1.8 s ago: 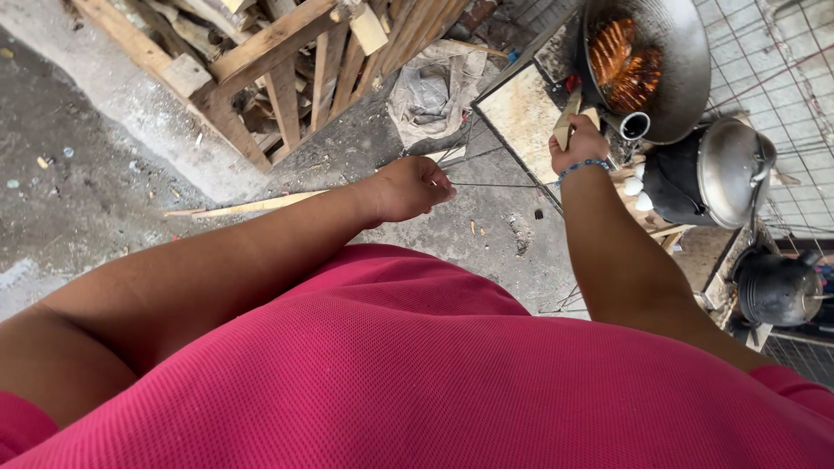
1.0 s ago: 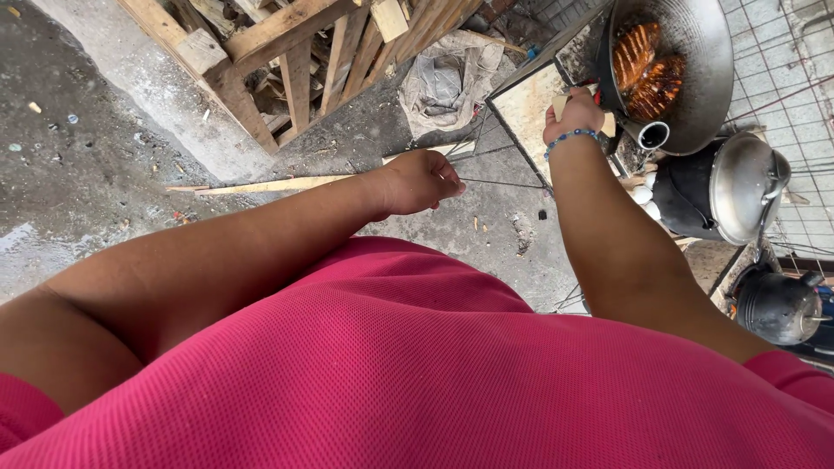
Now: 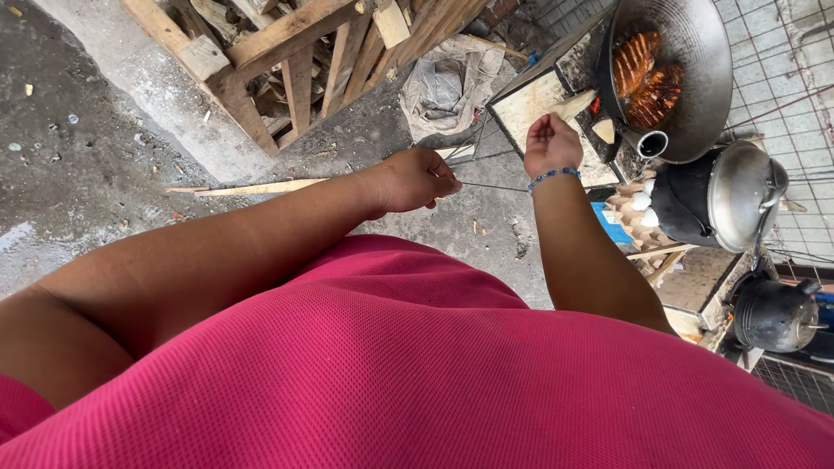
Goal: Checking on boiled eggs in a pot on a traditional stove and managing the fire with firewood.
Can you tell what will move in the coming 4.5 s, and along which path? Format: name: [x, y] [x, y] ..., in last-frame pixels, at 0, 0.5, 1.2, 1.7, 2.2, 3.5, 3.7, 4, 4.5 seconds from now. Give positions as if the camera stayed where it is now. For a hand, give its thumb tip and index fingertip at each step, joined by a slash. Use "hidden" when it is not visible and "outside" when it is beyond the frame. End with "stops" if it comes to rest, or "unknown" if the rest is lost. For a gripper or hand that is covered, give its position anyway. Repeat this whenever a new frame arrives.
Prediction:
left hand: [461, 189]/[449, 192] [464, 189]/[451, 194] [480, 175]/[439, 126] [464, 275]/[485, 233] [406, 389]/[431, 347] [322, 448]/[337, 386] [314, 449]/[341, 389] stops
right hand: [558, 112]/[552, 113] [547, 108]/[542, 113] [495, 158]/[460, 156] [480, 265]/[457, 267] [422, 381]/[401, 375] [348, 429]/[330, 424] [342, 432]/[326, 428] stops

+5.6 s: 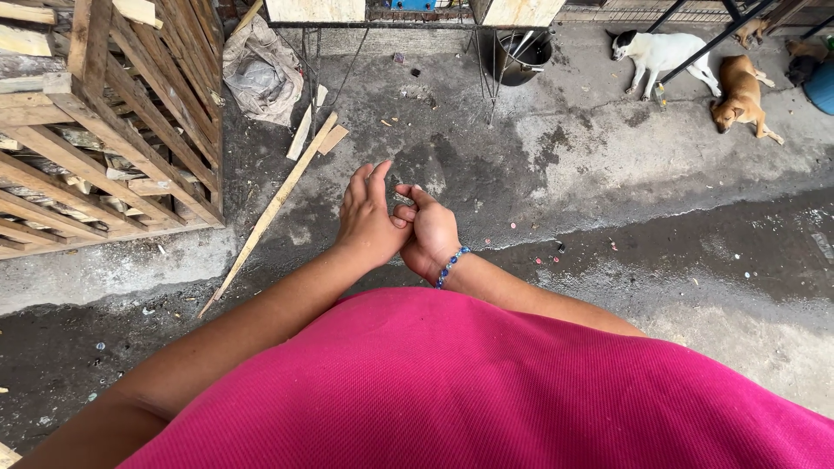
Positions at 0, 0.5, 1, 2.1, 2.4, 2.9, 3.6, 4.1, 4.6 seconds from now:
left hand: [415, 215]/[382, 158] [416, 216]/[384, 161] [418, 216]/[387, 160] [413, 217]/[383, 163] [412, 218]/[384, 164] [392, 212]/[348, 161] [297, 158]/[239, 121] [282, 114]/[225, 93] [267, 98]/[216, 81]
right hand: [412, 189]/[399, 190] [415, 190]/[401, 191] [417, 190]/[403, 190] [413, 190]/[399, 192] [413, 190]/[399, 192] [397, 182]/[383, 186] [334, 76]/[329, 78] outside outside

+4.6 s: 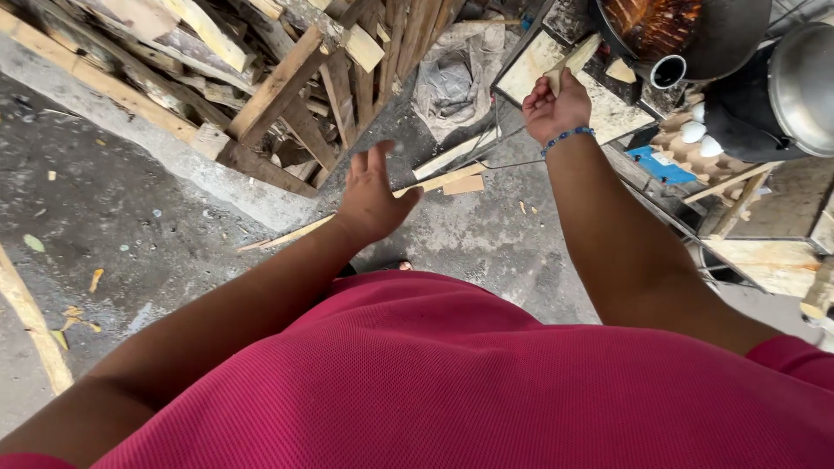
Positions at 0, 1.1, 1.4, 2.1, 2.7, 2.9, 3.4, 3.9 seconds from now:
pale split firewood stick: [573, 63] [611, 58] [608, 59] [627, 63] [618, 62] [606, 63] [603, 58] [601, 72]
left hand: [419, 194]/[390, 141] [394, 158]/[362, 114] [389, 157]/[356, 116] [387, 157]/[356, 121] [393, 155]/[362, 121] stops
right hand: [569, 68]/[551, 77] [625, 52]/[609, 49] [624, 57]/[601, 55] [648, 76]/[633, 74] [644, 76]/[626, 73] [621, 76]/[606, 71] [608, 66]/[593, 62] [616, 68]/[586, 71]

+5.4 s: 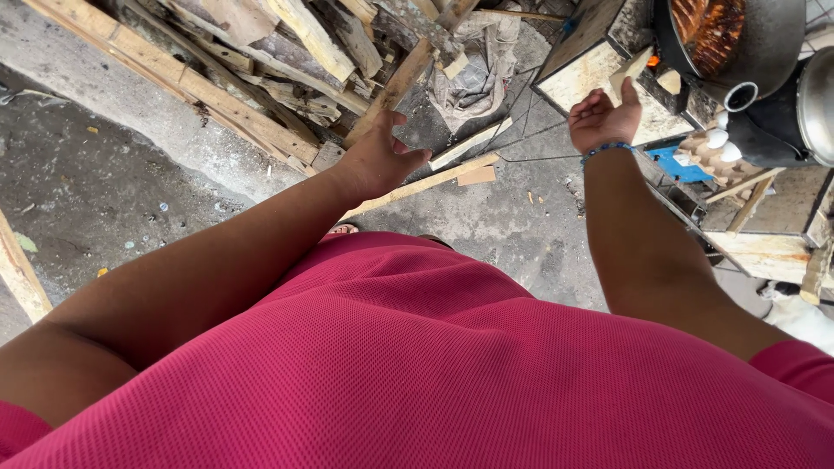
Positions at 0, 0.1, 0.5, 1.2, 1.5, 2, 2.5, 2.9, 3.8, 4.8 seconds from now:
left hand: [428, 156]/[398, 121] [428, 158]/[398, 122] [448, 175]/[413, 124] [479, 296]/[482, 235] [452, 355]/[477, 314] [437, 407]/[472, 379] [430, 435]/[469, 413] [426, 436]/[466, 413] [433, 433]/[474, 409] [438, 416]/[474, 380]
right hand: [631, 77]/[604, 93] [618, 88]/[594, 104] [497, 152]/[479, 148] [496, 305]/[466, 298] [465, 353]/[441, 353] [455, 406]/[434, 410] [449, 427]/[437, 419] [444, 428]/[434, 418] [453, 426]/[443, 412] [461, 412]/[453, 397]

